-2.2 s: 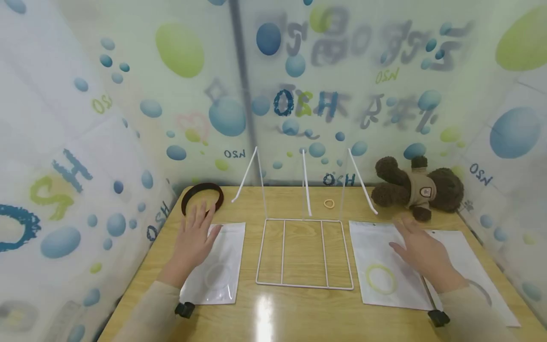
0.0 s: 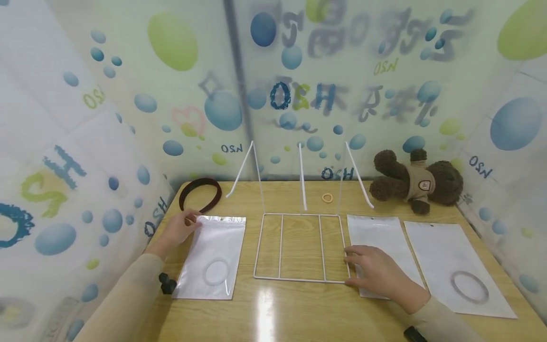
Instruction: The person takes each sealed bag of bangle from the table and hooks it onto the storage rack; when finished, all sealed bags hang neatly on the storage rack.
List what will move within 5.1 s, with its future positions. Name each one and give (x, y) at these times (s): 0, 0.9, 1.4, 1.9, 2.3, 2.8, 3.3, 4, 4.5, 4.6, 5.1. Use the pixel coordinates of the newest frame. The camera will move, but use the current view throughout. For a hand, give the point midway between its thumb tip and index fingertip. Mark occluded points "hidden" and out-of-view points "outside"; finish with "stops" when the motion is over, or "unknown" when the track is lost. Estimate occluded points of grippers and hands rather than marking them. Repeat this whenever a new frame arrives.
sealed bag with white bangle: (211, 256) (211, 256) (218, 254) (221, 246) (222, 224) (222, 229) (222, 216) (235, 196) (243, 190) (245, 188) (248, 185)
left hand: (196, 220) (191, 217) (191, 213) (189, 209) (186, 199) (184, 189) (192, 182) (203, 169) (209, 163) stops

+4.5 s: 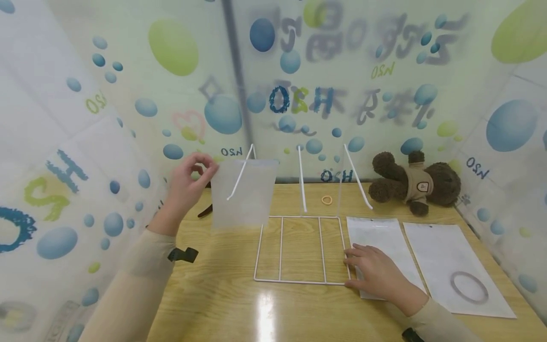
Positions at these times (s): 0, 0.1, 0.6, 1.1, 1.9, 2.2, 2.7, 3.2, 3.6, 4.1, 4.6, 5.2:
left hand: (209, 165) (210, 164) (210, 164) (201, 181) (238, 230) (249, 248) (255, 255) stops
right hand: (341, 273) (342, 273) (341, 273) (342, 273) (341, 273) (341, 273) (341, 272) (360, 247) (379, 228) (387, 221) (386, 221) (391, 222)

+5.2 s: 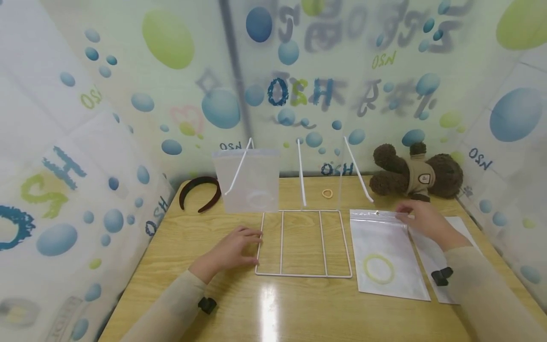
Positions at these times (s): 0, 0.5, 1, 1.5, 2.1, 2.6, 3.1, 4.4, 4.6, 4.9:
sealed bag with yellow-green bangle: (386, 254) (387, 253) (385, 252) (383, 247) (381, 246) (381, 237) (376, 244) (323, 227) (322, 225) (321, 223)
right hand: (392, 216) (393, 215) (393, 214) (398, 210) (402, 211) (397, 212) (394, 214) (331, 197) (329, 196) (327, 191)

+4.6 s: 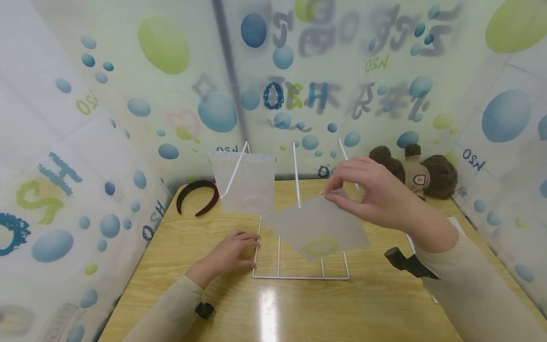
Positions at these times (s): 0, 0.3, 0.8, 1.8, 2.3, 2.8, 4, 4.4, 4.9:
sealed bag with yellow-green bangle: (317, 227) (316, 224) (311, 210) (308, 194) (303, 198) stops
sealed bag with brown bangle: (436, 259) (436, 259) (436, 259) (436, 259) (436, 259) (436, 259) (436, 259) (436, 259) (452, 264)
right hand: (323, 198) (321, 193) (319, 181) (319, 164) (350, 163) (396, 182) (432, 219) stops

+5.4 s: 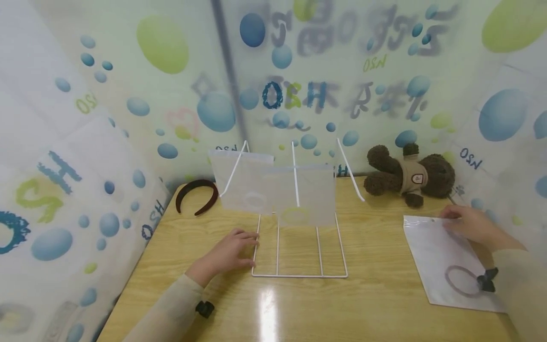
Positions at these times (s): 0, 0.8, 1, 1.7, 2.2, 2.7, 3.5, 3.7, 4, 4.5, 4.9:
sealed bag with brown bangle: (448, 262) (444, 263) (438, 261) (414, 252) (386, 244) (384, 237) (365, 231) (367, 228) (366, 223) (358, 212) (353, 203)
right hand: (436, 222) (429, 219) (427, 218) (417, 216) (404, 219) (388, 214) (374, 203) (374, 200) (369, 195) (362, 185) (360, 176)

